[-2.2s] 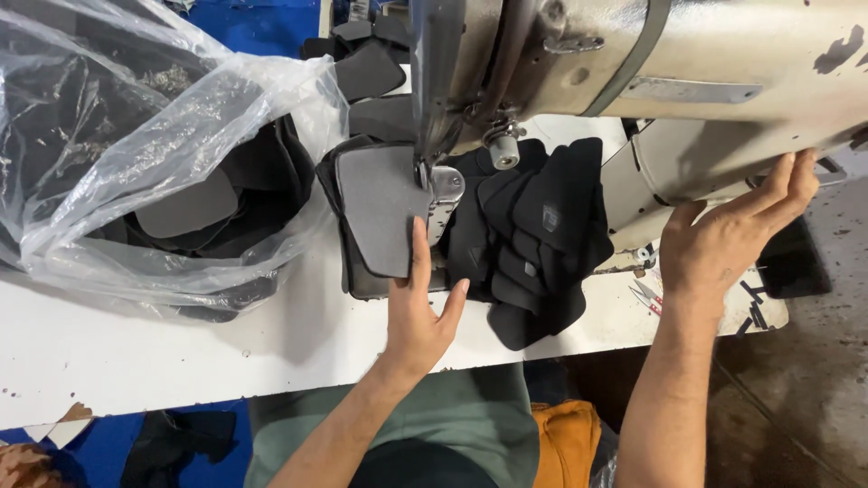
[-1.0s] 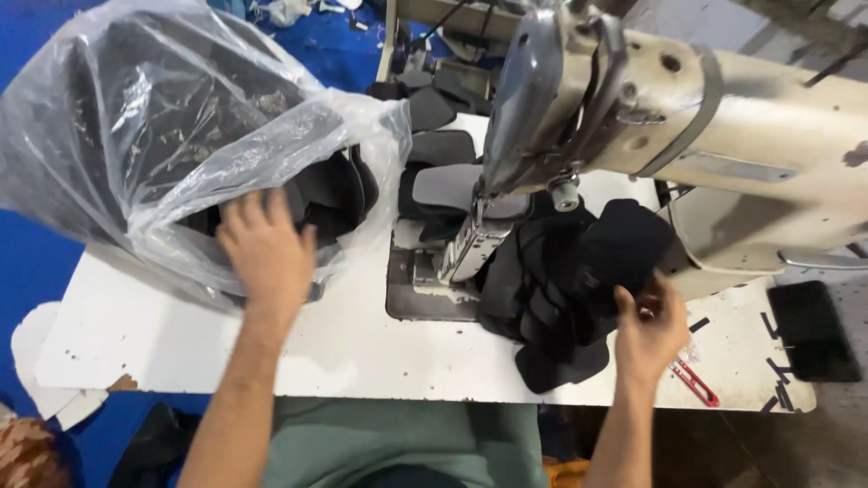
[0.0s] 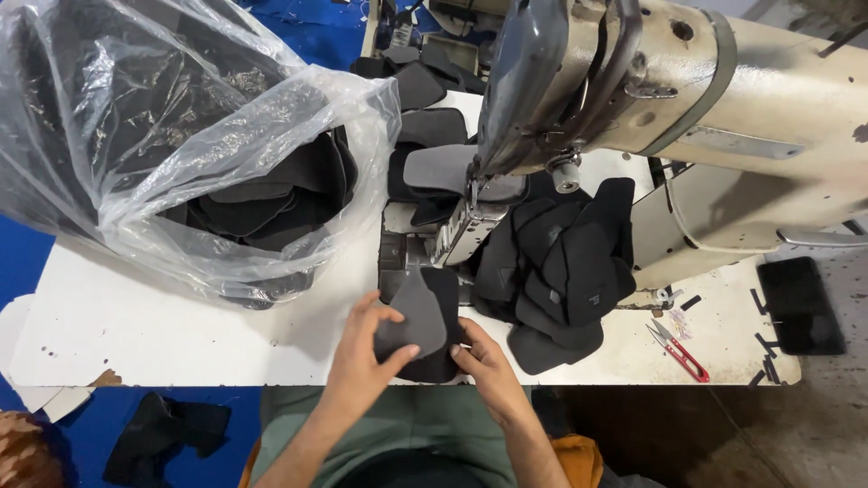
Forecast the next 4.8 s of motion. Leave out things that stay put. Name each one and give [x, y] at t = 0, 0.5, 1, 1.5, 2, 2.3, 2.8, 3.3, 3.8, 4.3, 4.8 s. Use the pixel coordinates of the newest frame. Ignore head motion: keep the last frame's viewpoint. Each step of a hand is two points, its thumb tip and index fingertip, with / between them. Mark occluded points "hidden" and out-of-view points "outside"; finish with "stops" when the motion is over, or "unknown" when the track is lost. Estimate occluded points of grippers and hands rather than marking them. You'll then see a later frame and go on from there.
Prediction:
light grey fabric panel: [448, 168] [448, 168] [448, 168] [448, 168] [448, 168] [448, 168] [448, 168] [448, 168] [448, 168] [448, 168] [425, 163]
light grey fabric panel: [414, 316] [382, 331] [424, 316] [422, 312] [429, 309] [437, 273] [442, 201] [455, 191] [448, 179] [436, 171] [416, 221]
left hand: [411, 348]/[396, 322] [377, 363]/[368, 334] [404, 345]/[406, 321] [405, 338]/[407, 315] [406, 339]/[402, 307] [433, 320]/[442, 283] [437, 244]/[441, 198] [442, 229]/[451, 193] [440, 215]/[450, 175] [449, 221]/[444, 178] [445, 262]/[438, 219]
right hand: [453, 348]/[445, 321] [449, 345]/[443, 323] [452, 340]/[443, 323] [449, 334]/[440, 321] [455, 330]/[447, 317] [470, 294]/[463, 272] [486, 222]/[509, 185] [721, 257]/[777, 240] [732, 245]/[814, 223] [741, 261]/[814, 224] [732, 243]/[817, 213]

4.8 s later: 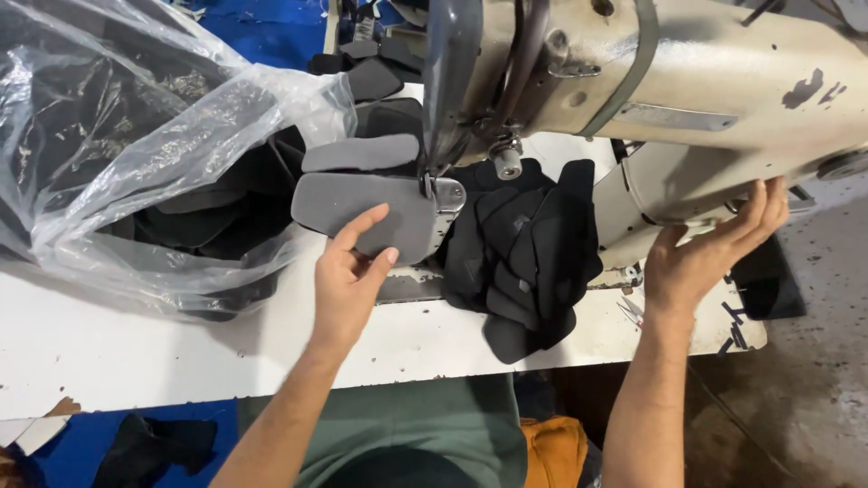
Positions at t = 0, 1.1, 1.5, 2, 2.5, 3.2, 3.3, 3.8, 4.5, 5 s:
light grey fabric panel: [361, 153] [302, 213] [317, 254] [326, 240] hidden hidden hidden hidden hidden hidden
light grey fabric panel: [364, 214] [373, 232] [394, 234] [395, 205] [413, 137] [384, 168] stops
dark grey fabric panel: hidden hidden hidden hidden hidden [183, 194] [183, 194] [258, 240] [373, 308] [348, 299]
left hand: [396, 254]/[386, 211] [439, 307]/[396, 238] [482, 323]/[424, 247] [475, 305]/[427, 237] [386, 145]/[376, 107] [364, 230]/[352, 199] [323, 229]/[299, 194] [265, 288]/[254, 266] [368, 333]/[369, 319] [347, 324]/[340, 305]
right hand: [684, 216]/[760, 181] [660, 212]/[730, 206] [698, 231]/[765, 187] [681, 220]/[746, 197] [568, 320]/[560, 301] [515, 301]/[554, 275] [511, 296]/[550, 270] [472, 349]/[469, 326] [533, 310]/[564, 285] [572, 313]/[597, 306]

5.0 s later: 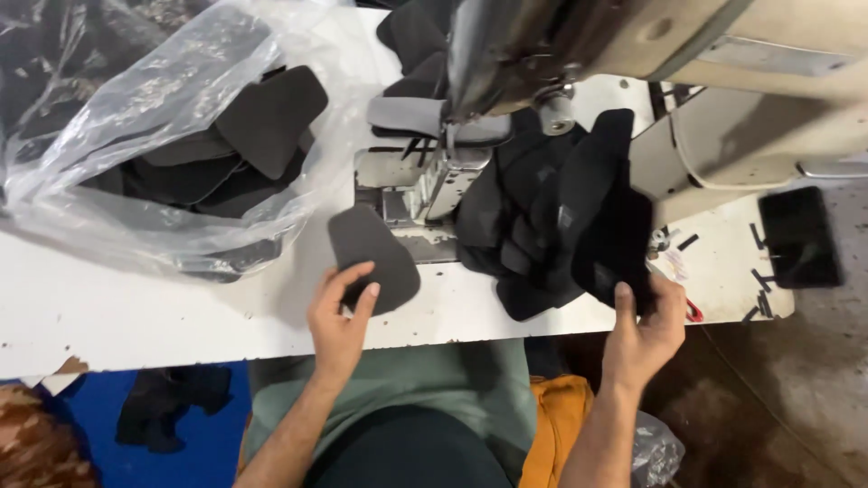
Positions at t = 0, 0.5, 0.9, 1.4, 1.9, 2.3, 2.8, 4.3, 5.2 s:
dark grey fabric panel: [373, 259] [403, 270] [401, 275] [401, 273] [411, 183] [418, 139] [415, 134] [385, 156] [404, 203]
black fabric panel with logo: [613, 248] [434, 268] [432, 273] hidden hidden hidden hidden hidden hidden
left hand: [371, 285]/[364, 265] [393, 300]/[390, 272] [393, 302]/[395, 278] [393, 301]/[388, 269] [415, 215]/[413, 171] [406, 176]/[416, 136] [402, 173]/[416, 137] [424, 195]/[405, 146] [470, 284]/[424, 211]
right hand: [609, 282]/[639, 276] [440, 295]/[430, 280] [442, 292]/[428, 280] [433, 293]/[427, 276] [460, 191]/[490, 135] [525, 178]/[556, 130] [733, 198]/[811, 172] [751, 204]/[856, 157] [756, 197]/[857, 149]

